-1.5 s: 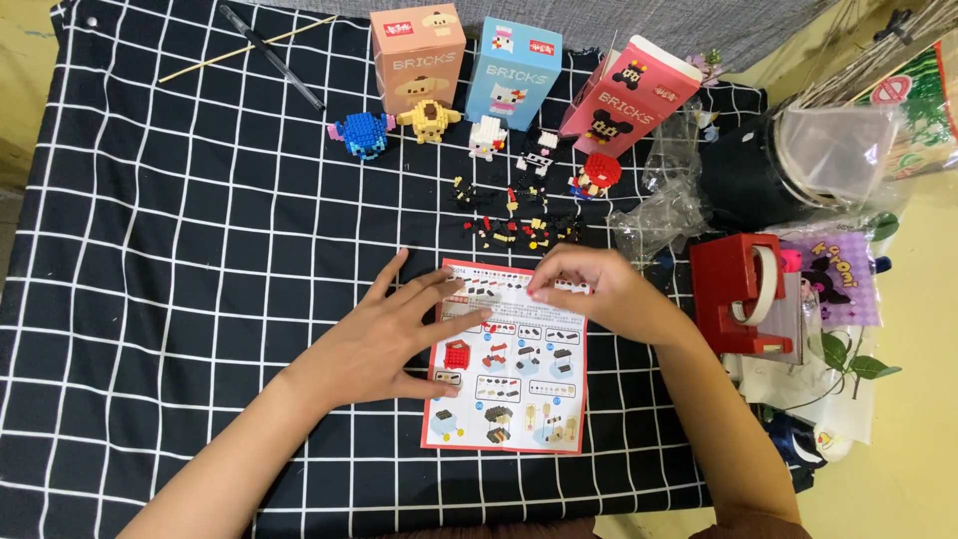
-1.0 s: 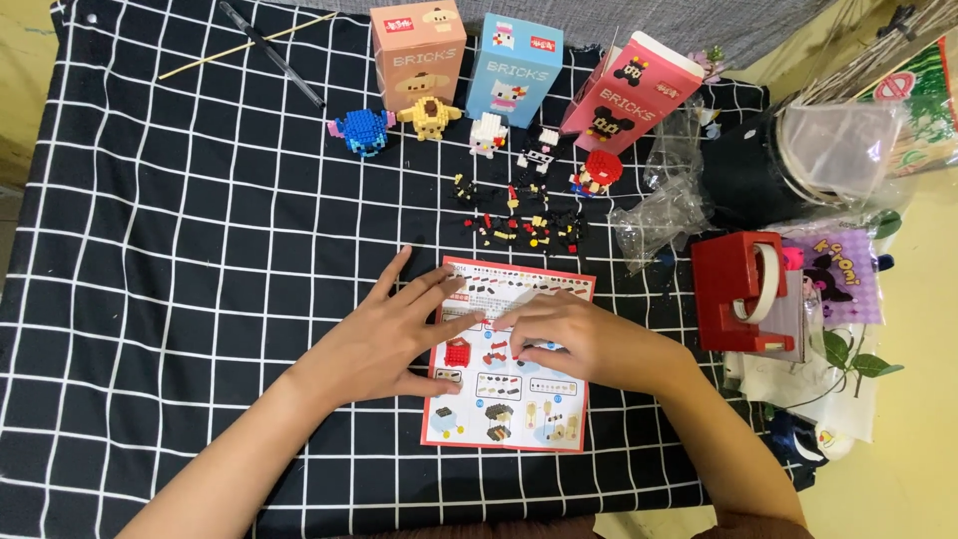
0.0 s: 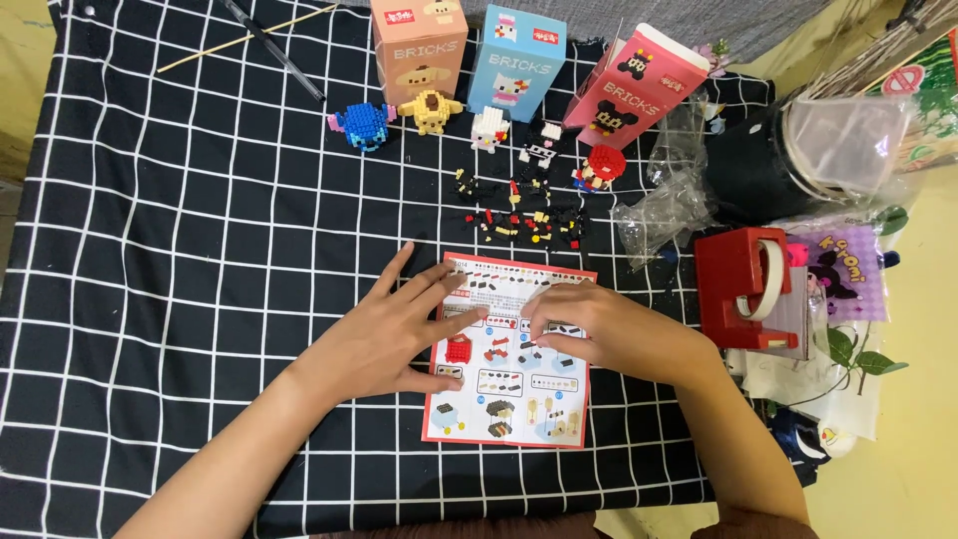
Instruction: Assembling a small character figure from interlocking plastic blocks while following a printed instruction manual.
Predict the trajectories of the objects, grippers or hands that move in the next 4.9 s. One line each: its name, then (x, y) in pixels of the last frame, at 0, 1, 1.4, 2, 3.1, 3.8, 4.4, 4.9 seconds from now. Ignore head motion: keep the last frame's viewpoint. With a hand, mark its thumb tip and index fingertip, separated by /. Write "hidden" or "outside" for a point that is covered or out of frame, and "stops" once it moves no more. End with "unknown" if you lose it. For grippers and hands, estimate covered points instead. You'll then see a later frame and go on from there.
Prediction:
right hand: (538, 342)/(535, 344) (536, 353)/(531, 355) (557, 276)/(557, 279) (524, 332)/(516, 328) (514, 328)/(513, 328) (541, 291)/(532, 292) (552, 229)/(543, 228) (535, 227)/(532, 224)

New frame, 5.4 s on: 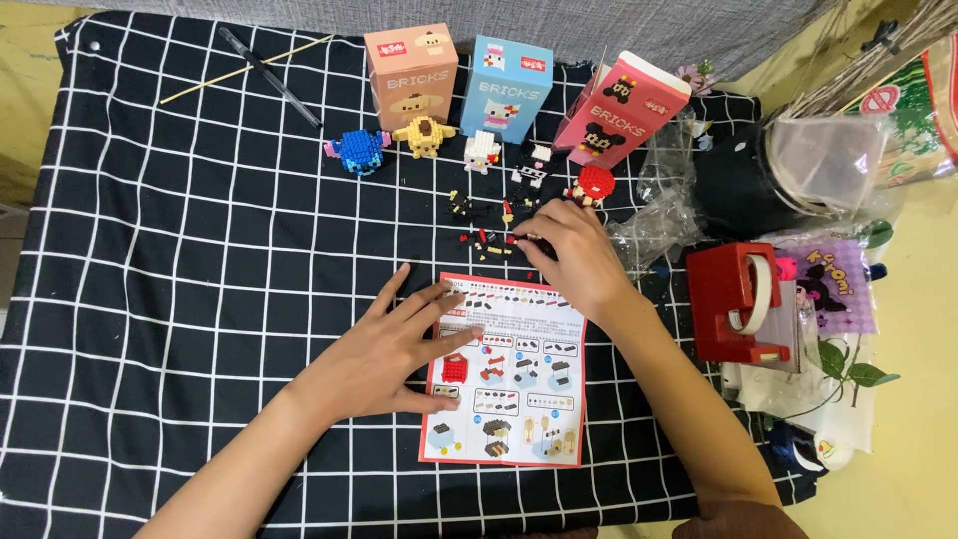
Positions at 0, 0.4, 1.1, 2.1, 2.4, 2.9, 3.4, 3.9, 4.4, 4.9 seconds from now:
small red brick: hidden hidden hidden hidden (561, 252) (534, 274) (497, 313) (492, 327) (487, 345) (487, 345)
right hand: (523, 244)/(520, 237) (544, 235)/(534, 232) (556, 245)/(545, 249) (556, 253)/(555, 253) (557, 253)/(561, 255) (536, 277)/(537, 282) (503, 315)/(504, 323) (497, 328)/(496, 332) (527, 281)/(520, 282) (558, 246)/(531, 237)

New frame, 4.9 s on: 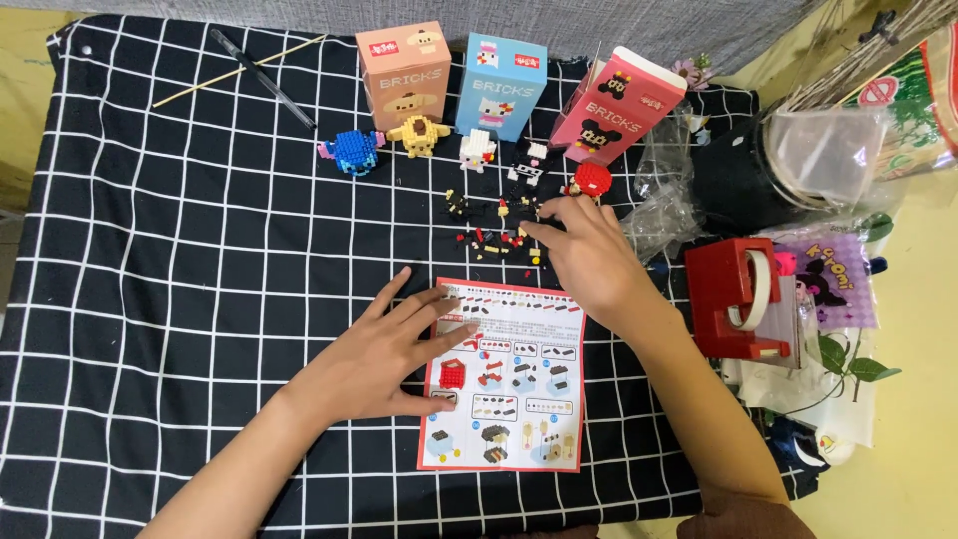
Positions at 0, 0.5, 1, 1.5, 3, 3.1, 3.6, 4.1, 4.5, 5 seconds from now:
red-bordered instruction sheet: (503, 374) (510, 386) (510, 386) (510, 386) (510, 386) (510, 386) (514, 412) (512, 411) stops
small red brick: hidden hidden hidden hidden (526, 268) (523, 280) (495, 365) (495, 372) (497, 373) (474, 359)
left hand: (460, 411)/(467, 338) (461, 405)/(466, 333) (460, 404)/(463, 333) (461, 403)/(467, 332) (461, 267)/(482, 240) (461, 268)/(483, 241) (470, 416)/(463, 367) (466, 411)/(475, 377) (464, 407)/(473, 376) (465, 450)/(468, 361)
right hand: (555, 244)/(527, 235) (554, 255)/(532, 249) (544, 260)/(518, 253) (593, 264)/(560, 245) (532, 271)/(533, 276) (528, 284)/(532, 284) (506, 372)/(500, 369) (513, 377)/(502, 373) (508, 377)/(505, 376) (489, 384)/(475, 368)

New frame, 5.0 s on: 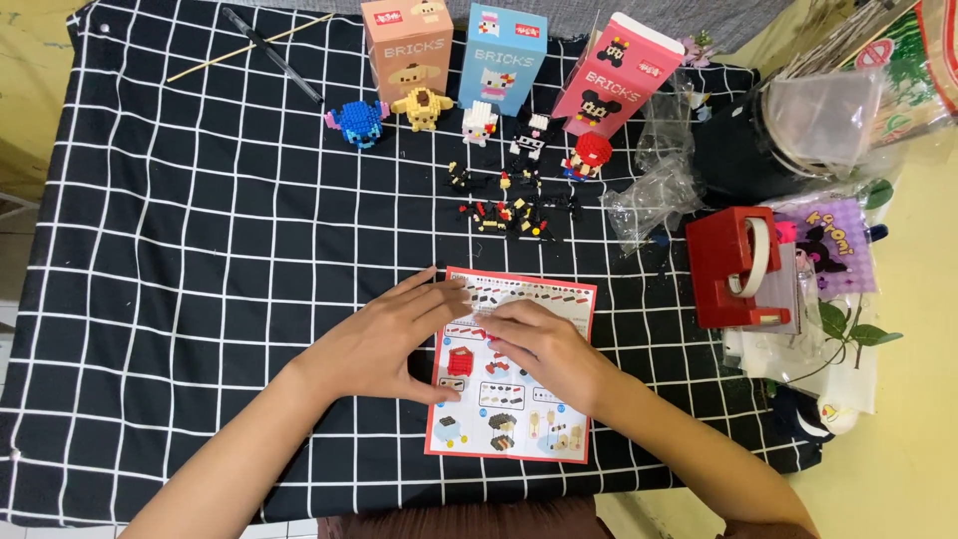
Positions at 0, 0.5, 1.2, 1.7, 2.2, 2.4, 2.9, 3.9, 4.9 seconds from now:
red-bordered instruction sheet: (513, 365) (507, 353) (501, 338) (502, 339) (499, 332) stops
partly built red block assembly: (460, 361) (460, 361) (453, 338) (453, 339) (448, 334) (441, 329) stops
left hand: (467, 403)/(470, 319) (460, 403)/(465, 296) (450, 367)/(435, 332) (449, 357)/(439, 340) (447, 354)/(433, 330) (438, 349)/(426, 323) (448, 379)/(437, 306) (450, 386)/(439, 305) (450, 385)/(444, 300)
right hand: (491, 343)/(477, 328) (458, 332)/(445, 323) (461, 350)/(454, 333) (462, 347)/(459, 334) (468, 347)/(458, 323) (525, 302)/(512, 286) (539, 291)/(526, 280) (557, 224)/(546, 224) (542, 226)/(540, 221)

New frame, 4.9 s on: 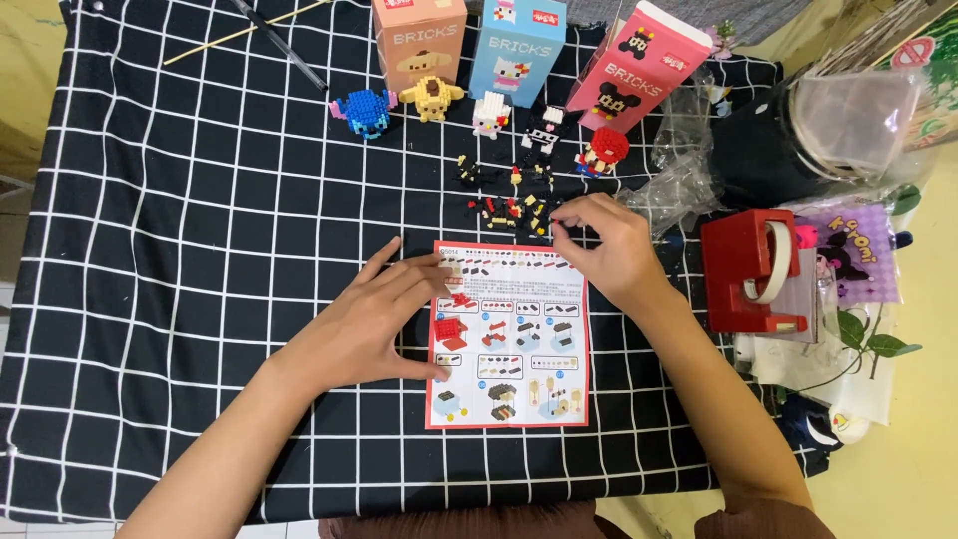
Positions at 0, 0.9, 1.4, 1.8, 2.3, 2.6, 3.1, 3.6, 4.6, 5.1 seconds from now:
right hand: (554, 225)/(553, 220) (553, 234)/(544, 233) (532, 207)/(527, 210) (523, 207)/(517, 210) (524, 221)/(525, 222) (542, 222)/(542, 221) (546, 185)/(524, 190) (562, 198)/(531, 199) (598, 222)/(568, 208) (590, 233)/(548, 216)

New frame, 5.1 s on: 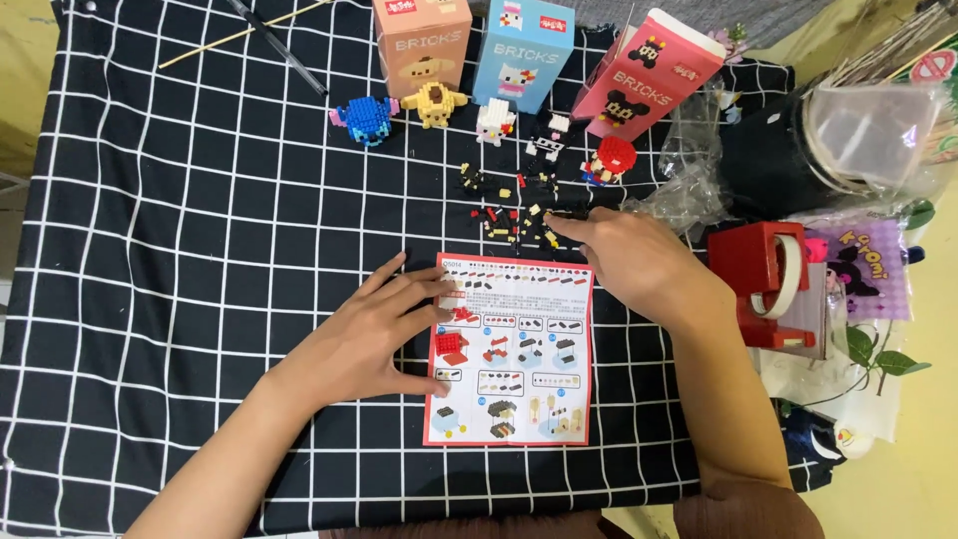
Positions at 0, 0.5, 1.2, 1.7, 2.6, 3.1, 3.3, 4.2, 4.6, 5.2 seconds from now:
small red brick: hidden hidden hidden hidden (517, 217) (517, 219) (515, 219) (513, 327) (482, 328) (486, 336)
left hand: (451, 402)/(449, 324) (453, 403)/(447, 326) (453, 404)/(448, 327) (454, 406)/(448, 328) (462, 402)/(456, 322) (397, 259)/(405, 250) (403, 251)/(405, 253) (466, 362)/(459, 298) (460, 406)/(464, 292) (461, 406)/(463, 293)
right hand: (594, 248)/(551, 228) (569, 274)/(548, 277) (542, 250)/(530, 252) (488, 212)/(483, 213) (566, 216)/(565, 211) (532, 230)/(537, 240) (527, 228)/(527, 235) (523, 330)/(527, 336) (498, 343)/(484, 341) (612, 239)/(593, 239)

